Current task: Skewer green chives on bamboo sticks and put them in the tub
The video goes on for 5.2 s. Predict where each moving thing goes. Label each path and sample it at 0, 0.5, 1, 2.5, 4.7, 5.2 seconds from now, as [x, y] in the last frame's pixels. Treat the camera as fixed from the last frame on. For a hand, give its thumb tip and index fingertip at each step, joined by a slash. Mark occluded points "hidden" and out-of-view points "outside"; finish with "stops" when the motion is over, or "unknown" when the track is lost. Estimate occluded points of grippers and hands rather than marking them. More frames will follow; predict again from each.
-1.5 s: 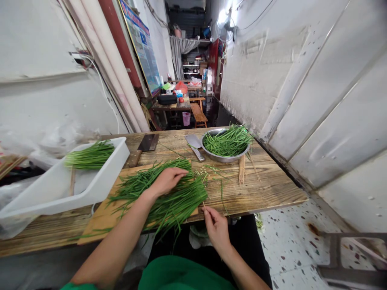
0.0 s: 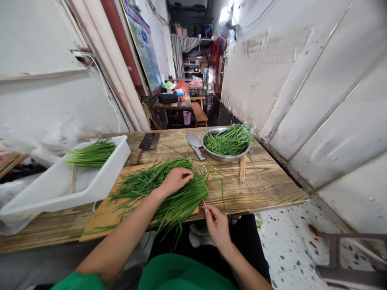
bamboo skewer of green chives: [186, 200] [186, 200] [186, 199] [185, 199] [184, 198] [175, 192]
left hand: [192, 176]/[194, 178] [193, 177]/[195, 179] [194, 178]/[196, 179] [184, 172]/[185, 172] [193, 179]/[195, 182] [184, 174]/[188, 173]
right hand: [207, 210]/[202, 206] [206, 210]/[202, 207] [207, 210]/[202, 207] [207, 211]/[202, 209] [206, 209]/[200, 207] [198, 203]/[192, 201]

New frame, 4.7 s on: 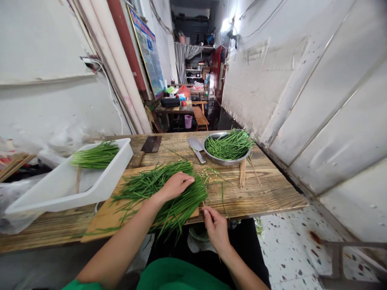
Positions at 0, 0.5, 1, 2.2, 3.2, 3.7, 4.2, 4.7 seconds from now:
bamboo skewer of green chives: [185, 201] [177, 194] [163, 191] [140, 165] [191, 187] [209, 191] [204, 192] [204, 192]
steel cleaver with metal handle: [197, 147] [197, 147] [197, 147] [197, 147] [197, 147] [197, 147] [194, 145] [194, 130]
left hand: [195, 181]/[196, 184] [186, 177]/[190, 176] [166, 174]/[174, 177] [148, 189]/[90, 160] [197, 201]/[194, 175] [228, 198]/[224, 179] [225, 196]/[226, 185] [227, 192]/[225, 180]
right hand: [207, 212]/[201, 209] [200, 205]/[193, 203] [185, 196]/[180, 196] [152, 210]/[143, 211] [210, 207]/[203, 210] [235, 202]/[236, 205] [189, 154]/[193, 152] [197, 136]/[197, 138]

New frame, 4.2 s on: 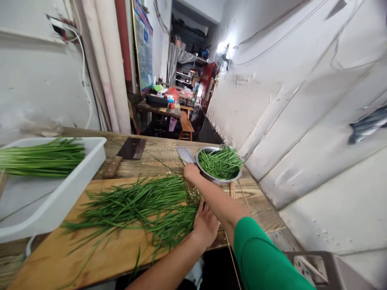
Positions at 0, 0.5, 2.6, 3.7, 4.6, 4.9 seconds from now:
bamboo skewer of green chives: [187, 221] [187, 221] [187, 221] [187, 221] [235, 185] [277, 186]
steel cleaver with metal handle: [186, 157] [195, 144] [240, 212] [265, 199] [271, 207] [271, 207]
left hand: [221, 221]/[221, 207] [223, 217]/[221, 202] [226, 215]/[226, 202] [227, 218]/[228, 197] [231, 214]/[215, 178] [233, 211]/[219, 189]
right hand: [183, 169]/[187, 166] [204, 154]/[201, 155] [254, 246]/[249, 231] [264, 212]/[269, 208] [297, 251]/[275, 248] [334, 244]/[306, 233]

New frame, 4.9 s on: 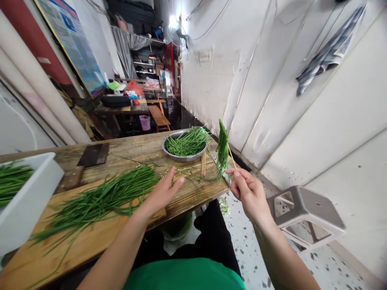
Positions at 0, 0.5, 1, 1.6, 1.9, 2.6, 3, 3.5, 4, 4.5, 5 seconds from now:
bamboo skewer of green chives: [223, 149] [179, 180] [181, 182] [181, 182] [181, 182] [181, 182] [181, 182] [181, 182] [181, 182] [175, 187] [178, 182]
steel cleaver with metal handle: [225, 167] [225, 167] [225, 167] [229, 164] [216, 174] [191, 179] [192, 179] [189, 173] [207, 166] [224, 167] [224, 168]
left hand: [183, 178]/[175, 166] [185, 190]/[177, 166] [193, 190]/[186, 170] [192, 185]/[189, 173] [193, 185]/[186, 172] [191, 184]/[185, 175] [190, 184]/[186, 175] [191, 185]/[186, 176] [169, 195]/[170, 195] [178, 218]/[177, 228] [187, 213]/[188, 223]
right hand: [234, 172]/[224, 173] [174, 215]/[168, 219] [216, 186]/[217, 181] [231, 175]/[234, 172] [224, 192]/[223, 190] [205, 196]/[203, 193] [206, 193]/[205, 192] [200, 188]/[199, 185] [219, 186]/[217, 184] [227, 178]/[231, 179] unknown

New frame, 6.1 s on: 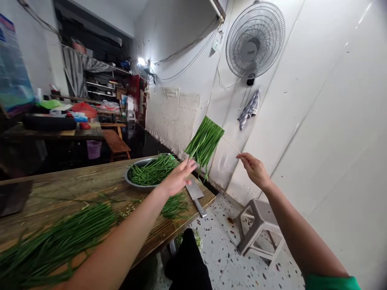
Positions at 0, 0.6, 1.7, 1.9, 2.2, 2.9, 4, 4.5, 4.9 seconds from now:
bamboo skewer of green chives: [205, 141] [169, 173] [153, 202] stops
left hand: [188, 162]/[191, 157] [153, 214]/[138, 197] [142, 235]/[140, 239] [141, 228]/[135, 230] [148, 229]/[144, 229] [139, 235]/[139, 238] [133, 221]/[132, 229] [129, 212]/[130, 209] [150, 193]/[147, 186]
right hand: [242, 158]/[237, 159] [206, 189]/[202, 190] [185, 208]/[185, 208] [182, 205]/[182, 204] [162, 210]/[160, 214] [147, 221]/[150, 226] [134, 212]/[137, 214] [177, 203]/[176, 204] [177, 199]/[173, 201]

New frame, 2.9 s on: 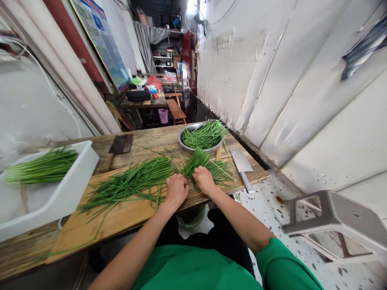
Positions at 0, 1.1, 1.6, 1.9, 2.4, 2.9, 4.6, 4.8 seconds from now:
bamboo skewer of green chives: [197, 161] [197, 161] [197, 164] [195, 163] [187, 173] [104, 204] outside hidden
left hand: [187, 185]/[187, 187] [182, 173]/[182, 179] [178, 166]/[179, 163] [193, 154]/[192, 147] [183, 168]/[177, 173] [113, 205]/[129, 190] outside outside
right hand: [193, 177]/[195, 181] [183, 167]/[185, 168] [220, 168]/[219, 169] [220, 165]/[216, 166] [223, 179]/[220, 173] [163, 197]/[161, 196] outside outside

